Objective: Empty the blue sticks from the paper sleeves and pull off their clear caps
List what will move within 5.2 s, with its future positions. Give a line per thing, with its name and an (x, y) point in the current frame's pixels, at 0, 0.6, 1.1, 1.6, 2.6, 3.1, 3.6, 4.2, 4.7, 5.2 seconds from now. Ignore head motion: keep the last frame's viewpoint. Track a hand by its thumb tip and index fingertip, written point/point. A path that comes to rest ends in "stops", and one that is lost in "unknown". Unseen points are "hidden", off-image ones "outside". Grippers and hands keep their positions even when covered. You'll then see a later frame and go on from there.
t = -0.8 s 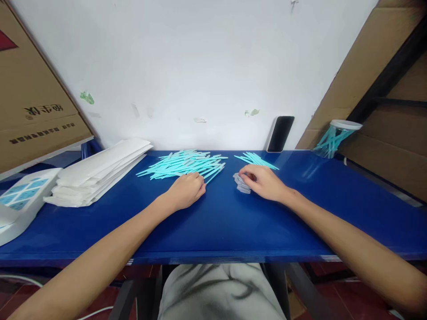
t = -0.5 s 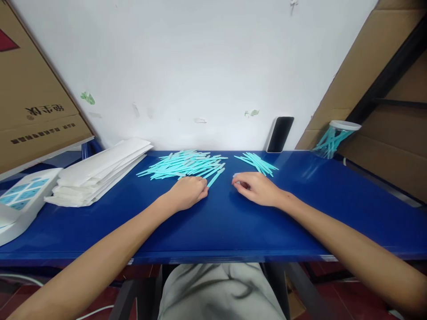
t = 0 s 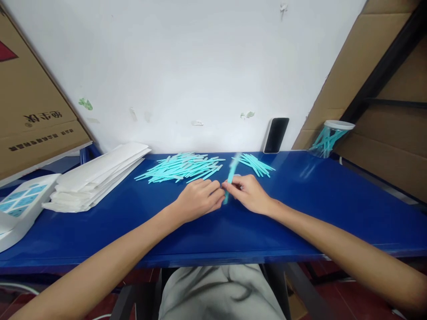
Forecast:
light blue plastic stick: (231, 177) (222, 182) (233, 172) (259, 161) hidden hidden hidden hidden hidden hidden
clear plastic cap: (237, 158) (205, 176) (213, 184) (220, 192) (223, 202) (232, 195) hidden hidden hidden hidden
light blue plastic stick: hidden hidden hidden hidden hidden hidden (208, 176) (211, 180) (203, 177) (228, 176)
clear plastic cap: hidden hidden hidden hidden hidden hidden (218, 168) (222, 173) (230, 168) (240, 162)
left hand: (223, 196)/(220, 195) (205, 175)/(199, 188) (197, 163)/(192, 178) (219, 193)/(220, 192) (218, 214)/(213, 214) (209, 190)/(211, 185) (202, 185)/(202, 182) (198, 186)/(198, 189) (198, 185)/(194, 192) (215, 192)/(212, 196)
right hand: (223, 183)/(230, 195) (229, 186)/(234, 192) (238, 178)/(245, 180) (262, 164)/(260, 153) (238, 181)/(232, 180) (239, 173)/(228, 174) (235, 175)/(227, 174) (232, 181)/(223, 176) (234, 177)/(226, 175) (227, 183)/(227, 190)

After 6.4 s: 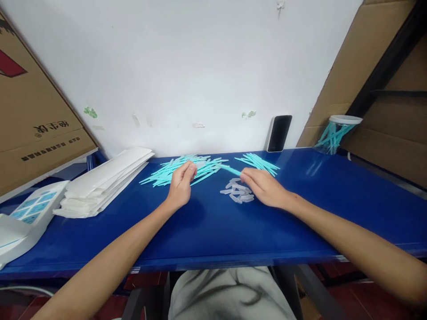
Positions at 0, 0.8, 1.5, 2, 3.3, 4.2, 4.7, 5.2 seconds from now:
light blue plastic stick: (235, 172) (258, 159) hidden hidden hidden hidden hidden hidden
clear plastic cap: (194, 166) (219, 190) (219, 190) (219, 190) hidden hidden hidden hidden
light blue plastic stick: hidden hidden (207, 175) (207, 176) (229, 182) (225, 186) (258, 158) (270, 146)
clear plastic cap: hidden hidden hidden hidden (241, 163) (209, 177) (218, 188) (209, 185)
left hand: (195, 166)/(195, 178) (214, 187)/(201, 198) (201, 181)/(200, 178) (204, 185)/(201, 182) (226, 192)/(221, 200) (211, 173)/(206, 184) (216, 187)/(216, 194) (203, 182)/(202, 172)
right hand: (242, 175)/(244, 184) (266, 160)/(259, 159) (265, 157)/(261, 158) (250, 171)/(261, 174) (231, 186)/(234, 193) (228, 189)/(239, 203) (259, 163)/(265, 172) (272, 152)/(268, 155)

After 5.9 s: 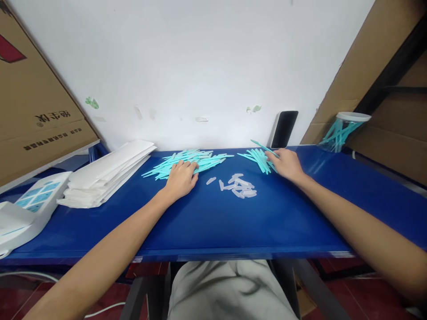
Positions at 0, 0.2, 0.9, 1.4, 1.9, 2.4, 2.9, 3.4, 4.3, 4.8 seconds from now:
light blue plastic stick: hidden hidden (215, 168) (215, 168) (214, 169) (230, 173) (230, 173) (230, 179) (266, 151) hidden
clear plastic cap: hidden hidden (227, 163) (227, 163) (227, 163) (245, 164) (222, 166) (216, 179) (214, 181) (211, 180)
left hand: (197, 173)/(197, 170) (199, 173)/(199, 170) (198, 165)/(199, 162) (200, 167)/(201, 164) (202, 169)/(204, 167) (220, 180)/(217, 184) (235, 202)/(225, 196) (214, 178)/(209, 186) (216, 181)/(206, 189) (205, 174)/(202, 177)
right hand: (266, 152)/(269, 162) (272, 154)/(270, 162) (272, 151)/(270, 157) (267, 159)/(263, 155) (264, 157)/(263, 157) (230, 182)/(228, 188) (233, 178)/(229, 181) (236, 179)/(234, 184) (267, 154)/(265, 154) (265, 156)/(263, 154)

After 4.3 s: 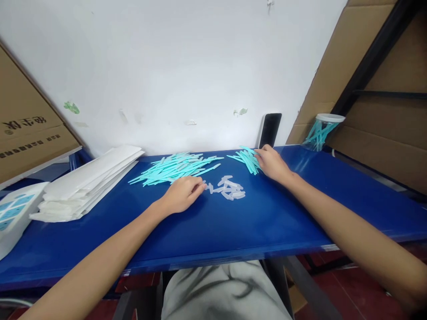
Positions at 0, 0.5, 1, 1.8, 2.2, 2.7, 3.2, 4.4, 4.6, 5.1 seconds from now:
light blue plastic stick: (207, 170) (207, 170) (205, 171) (208, 176) (208, 174) (219, 168) (252, 154) (229, 174) (219, 182) (247, 152)
clear plastic cap: (217, 165) (217, 165) (217, 165) (220, 170) (219, 168) (232, 160) (265, 135) (217, 171) (208, 183) (196, 176)
left hand: (206, 184)/(195, 194) (195, 177)/(192, 181) (191, 179)/(189, 180) (194, 180)/(193, 185) (194, 180)/(192, 182) (202, 178)/(202, 181) (209, 184)/(214, 178) (194, 170)/(195, 168) (210, 185)/(209, 183) (196, 176)/(194, 179)
right hand: (255, 155)/(253, 156) (253, 157)/(252, 156) (253, 158)/(251, 159) (239, 169)/(237, 171) (238, 172)/(235, 173) (225, 177)/(223, 178) (246, 155)/(242, 167) (232, 176)/(226, 175) (227, 183)/(220, 181) (252, 158)/(246, 151)

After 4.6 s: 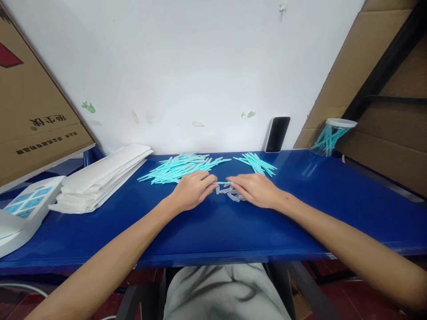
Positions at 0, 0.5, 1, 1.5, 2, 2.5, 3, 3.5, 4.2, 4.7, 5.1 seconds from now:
light blue plastic stick: (225, 183) (254, 155) (257, 156) hidden hidden hidden hidden hidden hidden hidden hidden
clear plastic cap: (215, 183) (203, 176) hidden hidden hidden hidden hidden hidden hidden hidden hidden
light blue plastic stick: hidden hidden hidden hidden hidden hidden (205, 161) (242, 170) (226, 179) (226, 174) (256, 151)
clear plastic cap: hidden hidden hidden hidden hidden hidden hidden (264, 160) (211, 181) (208, 174) (215, 183)
left hand: (216, 186)/(215, 183) (203, 177)/(200, 179) (213, 187)/(215, 183) (199, 178)/(199, 171) (196, 178)/(198, 173) (197, 173)/(196, 175) (194, 164)/(194, 167) (218, 186)/(217, 188) (212, 179)/(209, 188) (206, 173)/(204, 182) (210, 182)/(210, 186)
right hand: (233, 185)/(226, 182) (259, 161)/(253, 153) (263, 161)/(258, 159) (258, 163)/(255, 159) (254, 165)/(248, 166) (251, 169)/(245, 170) (245, 173)/(238, 174) (231, 175)/(226, 183) (234, 182)/(225, 174) (237, 177)/(230, 174) (264, 158)/(257, 158)

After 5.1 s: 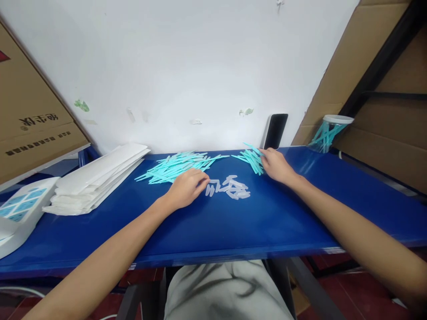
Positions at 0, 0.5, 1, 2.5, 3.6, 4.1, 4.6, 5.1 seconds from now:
clear plastic cap: (213, 181) (217, 199) stops
light blue plastic stick: hidden hidden hidden (215, 166) (230, 177) (232, 176) (261, 149) (263, 150)
clear plastic cap: hidden hidden hidden hidden (212, 174) (207, 170) (211, 185) (208, 189)
left hand: (208, 180)/(208, 184) (208, 183)/(211, 174) (210, 183)/(208, 175) (199, 163)/(207, 165) (212, 176)/(210, 179) (205, 169)/(205, 179) (210, 184)/(212, 185) (212, 182)/(216, 182)
right hand: (262, 156)/(255, 155) (264, 158)/(259, 151) (260, 160)/(256, 157) (238, 177)/(228, 167) (240, 184)/(233, 187) (241, 182)/(234, 184) (263, 158)/(254, 149) (264, 157)/(258, 154)

